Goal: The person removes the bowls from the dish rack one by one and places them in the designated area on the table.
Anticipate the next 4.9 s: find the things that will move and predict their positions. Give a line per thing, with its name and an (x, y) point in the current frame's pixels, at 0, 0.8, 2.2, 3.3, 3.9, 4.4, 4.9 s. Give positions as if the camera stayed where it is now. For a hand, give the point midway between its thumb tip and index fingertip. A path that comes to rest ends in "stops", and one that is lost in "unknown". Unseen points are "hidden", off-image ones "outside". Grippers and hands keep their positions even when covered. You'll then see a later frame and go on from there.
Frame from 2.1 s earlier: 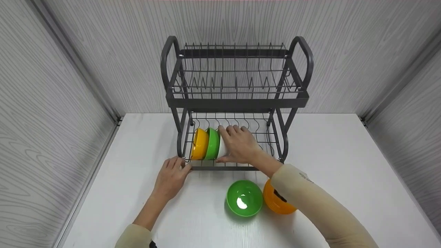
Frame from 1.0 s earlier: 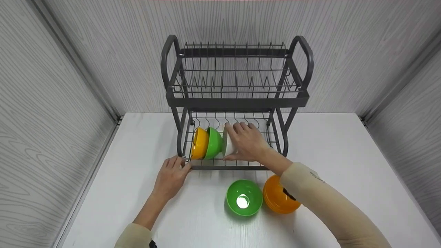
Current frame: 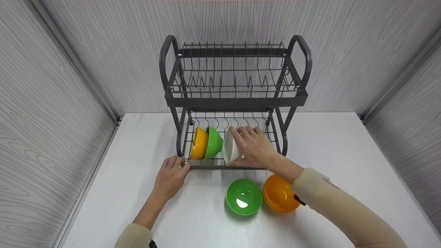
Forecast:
white bowl: (232, 147) (235, 153) (225, 167) (220, 173) (216, 175) (211, 176) (207, 178)
left hand: (187, 162) (187, 163) (208, 176) (206, 183) (201, 186) (197, 188) (193, 189)
right hand: (227, 143) (232, 149) (223, 165) (218, 170) (215, 176) (212, 184) (209, 191)

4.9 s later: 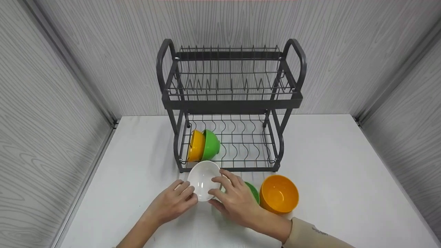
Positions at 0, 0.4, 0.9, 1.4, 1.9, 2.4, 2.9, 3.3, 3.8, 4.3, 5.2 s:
white bowl: (205, 180) (203, 183) (200, 190) (200, 195) (203, 198) stops
left hand: (191, 192) (187, 194) (183, 201) (182, 205) (185, 207) (186, 207) (187, 206) (187, 204) (184, 193) (180, 180) (181, 166)
right hand: (207, 193) (207, 197) (209, 203) (210, 206) (212, 209) (214, 209) stops

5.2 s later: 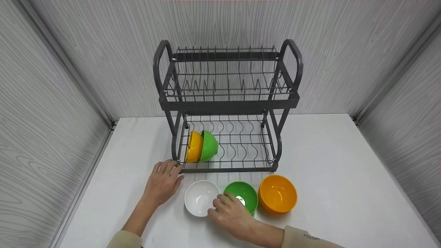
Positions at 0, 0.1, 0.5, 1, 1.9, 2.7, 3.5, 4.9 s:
right hand: (216, 209) (215, 209) (213, 208) (211, 200) (214, 180) (211, 156) (208, 145) (199, 143)

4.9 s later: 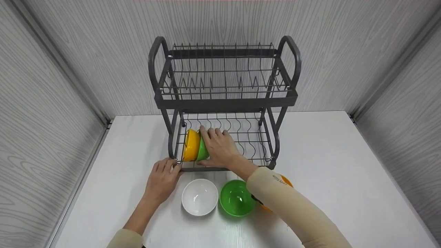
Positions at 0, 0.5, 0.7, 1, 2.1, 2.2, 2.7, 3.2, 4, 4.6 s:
green bowl: (205, 147) (204, 147) (204, 147) (204, 146) (208, 148) (209, 148) (212, 147) (214, 151) (215, 156) (219, 163)
right hand: (196, 142) (197, 142) (197, 142) (197, 142) (203, 143) (204, 143) (209, 143) (212, 148) (215, 152) (219, 159)

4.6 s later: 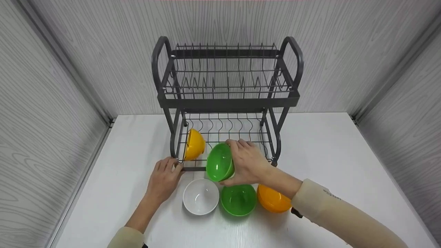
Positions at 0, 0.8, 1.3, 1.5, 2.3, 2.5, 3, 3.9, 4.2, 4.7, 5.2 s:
green bowl: (220, 163) (226, 171) (231, 178) (233, 180) (236, 189) stops
right hand: (220, 159) (226, 166) (232, 174) (234, 176) (236, 185) (237, 186) (237, 188) (239, 193) (242, 195) (244, 198) (243, 200)

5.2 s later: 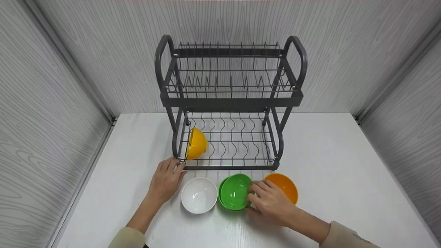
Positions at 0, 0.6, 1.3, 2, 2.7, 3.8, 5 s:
right hand: (245, 200) (245, 200) (244, 201) (242, 202) (239, 206) (222, 176) (203, 146)

